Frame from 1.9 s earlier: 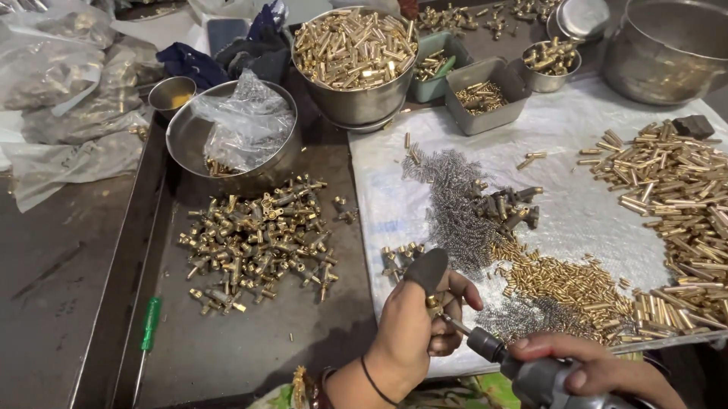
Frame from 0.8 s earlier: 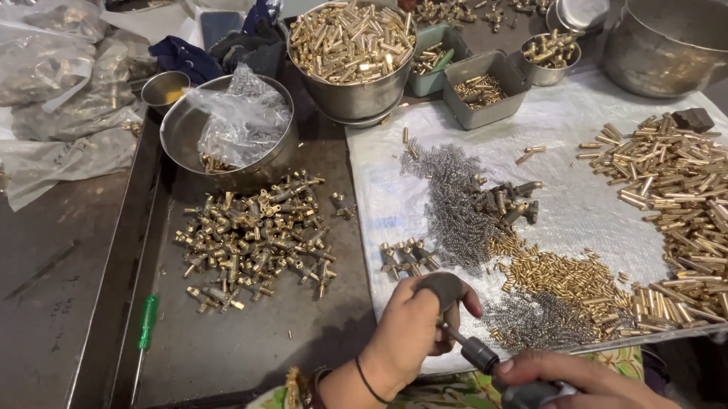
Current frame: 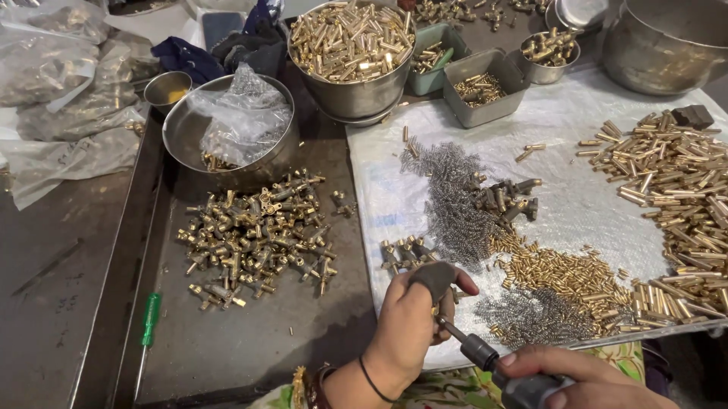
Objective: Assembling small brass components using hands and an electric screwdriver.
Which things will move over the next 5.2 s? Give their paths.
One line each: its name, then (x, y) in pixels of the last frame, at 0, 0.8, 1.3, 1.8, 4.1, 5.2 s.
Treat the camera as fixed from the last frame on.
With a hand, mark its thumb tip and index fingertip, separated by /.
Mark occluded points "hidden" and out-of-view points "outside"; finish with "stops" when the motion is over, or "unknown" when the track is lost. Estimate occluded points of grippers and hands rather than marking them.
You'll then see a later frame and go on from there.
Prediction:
grey power screwdriver: (521, 384) (482, 381) (482, 385) (479, 367) (521, 394) (512, 389)
brass valve body: (438, 315) (444, 325) (441, 328) (436, 311) (430, 318) (451, 302)
left hand: (442, 266)/(470, 294) (457, 295)/(475, 318) (456, 296)/(475, 321) (451, 283)/(472, 314) (439, 274)/(474, 299) (420, 274)/(441, 277)
right hand: outside/(552, 401) outside/(472, 396) outside/(478, 404) outside/(480, 381) (706, 391)/(672, 376) outside/(514, 393)

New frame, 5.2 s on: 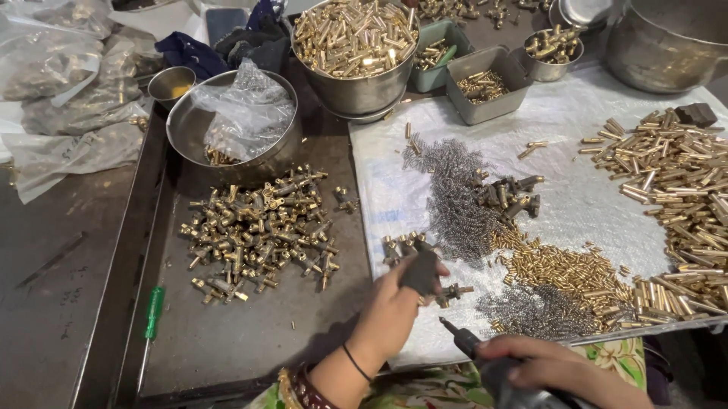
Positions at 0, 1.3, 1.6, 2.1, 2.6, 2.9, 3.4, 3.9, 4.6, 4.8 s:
grey power screwdriver: (512, 381) (544, 380) (548, 380) (548, 380) (550, 383) (542, 389) (556, 382) stops
brass valve body: (392, 251) (411, 312) (413, 307) (410, 318) (419, 319) stops
brass valve body: (407, 247) (407, 247) (407, 247) (407, 247) (407, 247) (409, 259) (412, 282) (420, 310) (429, 326) (421, 308)
left hand: (421, 267)/(442, 271) (420, 274)/(435, 303) (416, 264)/(444, 302) (427, 278)/(451, 301) (420, 284)/(437, 283) (392, 268)/(419, 250) (414, 266)/(421, 268) (429, 277)/(441, 309) (437, 281)/(464, 306) (430, 272)/(449, 291)
right hand: outside/(514, 385) (552, 383)/(520, 352) (567, 381)/(543, 365) (590, 391)/(548, 362) (581, 386)/(550, 363) (560, 376)/(530, 362) (591, 393)/(555, 350) (592, 389)/(552, 352) (594, 382)/(557, 352) (568, 396)/(556, 345)

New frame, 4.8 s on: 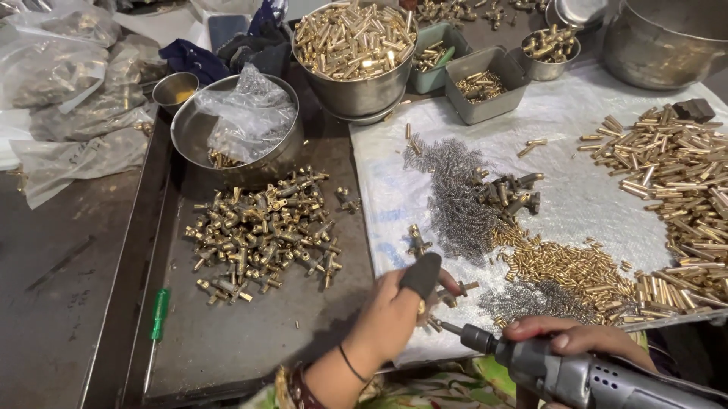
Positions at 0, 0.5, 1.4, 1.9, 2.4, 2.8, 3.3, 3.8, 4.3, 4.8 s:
grey power screwdriver: (563, 375) (552, 380) (567, 368) (564, 373) (594, 334) (589, 340) (625, 343) (585, 368) (580, 370) (546, 382)
brass valve body: (423, 304) (412, 286) stops
brass valve body: (417, 242) (416, 244) (425, 305) (429, 300) (439, 317) (440, 310) hidden hidden hidden hidden
brass valve body: hidden hidden hidden hidden hidden hidden (464, 291) (441, 297) stops
left hand: (432, 269)/(451, 287) (397, 250)/(424, 231) (435, 267)/(441, 287) (427, 252)/(461, 301) (433, 282)/(466, 273) (433, 270)/(461, 271) (455, 303)/(465, 282) (446, 264)/(455, 293) (434, 248)/(471, 293) (451, 264)/(476, 299)
right hand: (570, 388)/(557, 338) (571, 376)/(534, 354) (540, 381)/(564, 330) (542, 398)/(554, 339) (578, 336)/(552, 296) (576, 353)/(559, 303) (604, 353)/(617, 307) (546, 380)/(569, 328) (541, 377)/(564, 329) (567, 407)/(546, 377)

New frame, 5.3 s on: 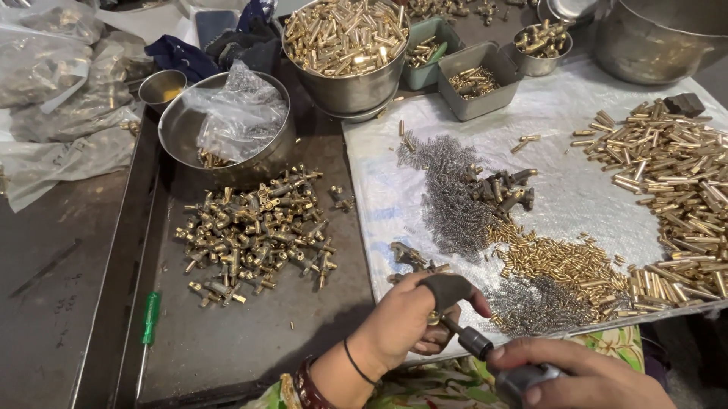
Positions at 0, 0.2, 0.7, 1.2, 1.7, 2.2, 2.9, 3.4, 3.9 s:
grey power screwdriver: (521, 375) (536, 378) (575, 321) (571, 339) (512, 376) (505, 374) (525, 363) (564, 337) (562, 321)
brass valve body: (460, 286) (460, 286) (460, 286) (460, 286) (460, 286) (462, 281) (462, 234) (463, 201) (458, 188)
brass valve body: hidden hidden (404, 287) (404, 287) hidden hidden hidden (427, 246) (405, 255)
left hand: (457, 285)/(478, 309) (446, 283)/(460, 288) (479, 360)/(489, 310) (461, 353)/(487, 300) (424, 342)/(454, 265) (432, 334)/(478, 298) (436, 319)/(462, 277) (427, 229)/(441, 209) (388, 211)/(412, 209)
right hand: outside/(531, 394) (552, 387)/(528, 360) (529, 329)/(515, 301) (514, 356)/(515, 314) (482, 388)/(480, 345) (482, 384)/(476, 348) (485, 371)/(475, 328) (502, 350)/(493, 313) (499, 338)/(492, 302)

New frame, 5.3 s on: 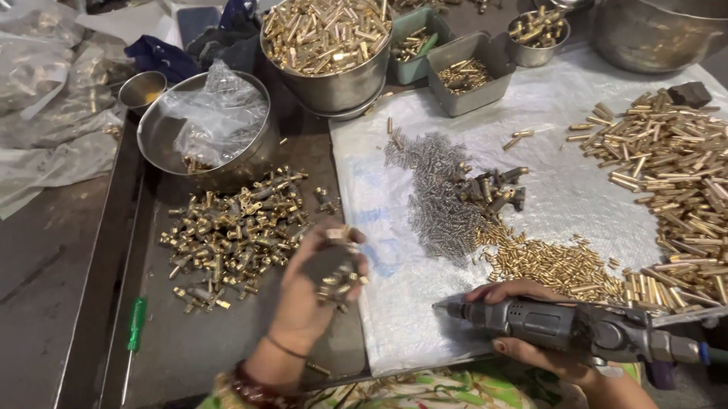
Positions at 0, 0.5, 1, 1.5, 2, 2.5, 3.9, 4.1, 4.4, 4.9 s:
grey power screwdriver: (552, 326) (544, 325) (547, 335) (520, 334) (526, 303) (533, 268) hidden hidden (43, 278) (43, 278)
brass valve body: (339, 273) (343, 293) (348, 297) (555, 211) outside hidden hidden hidden hidden hidden
brass valve body: hidden hidden hidden hidden hidden hidden (515, 190) (520, 188) (376, 279) (392, 265)
left hand: (346, 252)/(352, 228) (332, 319)/(337, 276) (342, 321)/(344, 299) (583, 172)/(604, 171) outside (468, 329)/(498, 278) unknown
right hand: (494, 344)/(489, 306) (495, 348)/(489, 310) (494, 348)/(484, 310) (511, 328)/(473, 321) (507, 322)/(476, 318) (496, 286)/(482, 270) (527, 199)/(523, 172) (522, 190)/(526, 177) (413, 229)/(413, 214) (404, 262)/(403, 247)

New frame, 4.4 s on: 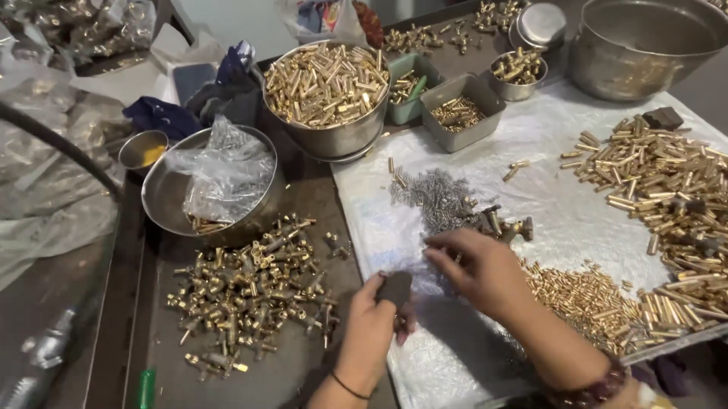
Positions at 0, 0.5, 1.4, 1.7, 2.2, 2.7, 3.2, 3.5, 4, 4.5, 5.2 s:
brass valve body: (400, 318) (415, 302) (461, 318) (459, 320) (456, 320) (480, 335) (465, 321) (470, 330) (457, 345) (442, 328) (448, 338)
small brass pin: hidden hidden hidden hidden (560, 257) (486, 322) hidden hidden hidden hidden hidden
left hand: (396, 305)/(407, 287) (409, 331)/(423, 302) (475, 338)/(486, 316) (480, 336)/(482, 327) (457, 346)/(476, 325) (478, 360)/(493, 339) (479, 341)/(488, 329) (473, 351)/(485, 332) (459, 324)/(469, 344) (438, 294)/(457, 336) (440, 307)/(458, 333)
right hand: (433, 265)/(430, 249) (432, 299)/(429, 284) (644, 248)/(662, 238) (630, 236)/(648, 231) (573, 273)/(563, 254) (511, 311)/(504, 300) (592, 271)/(588, 262) (503, 308)/(496, 296) (493, 322)/(489, 298) (493, 306)/(489, 293) (466, 338)/(466, 323)

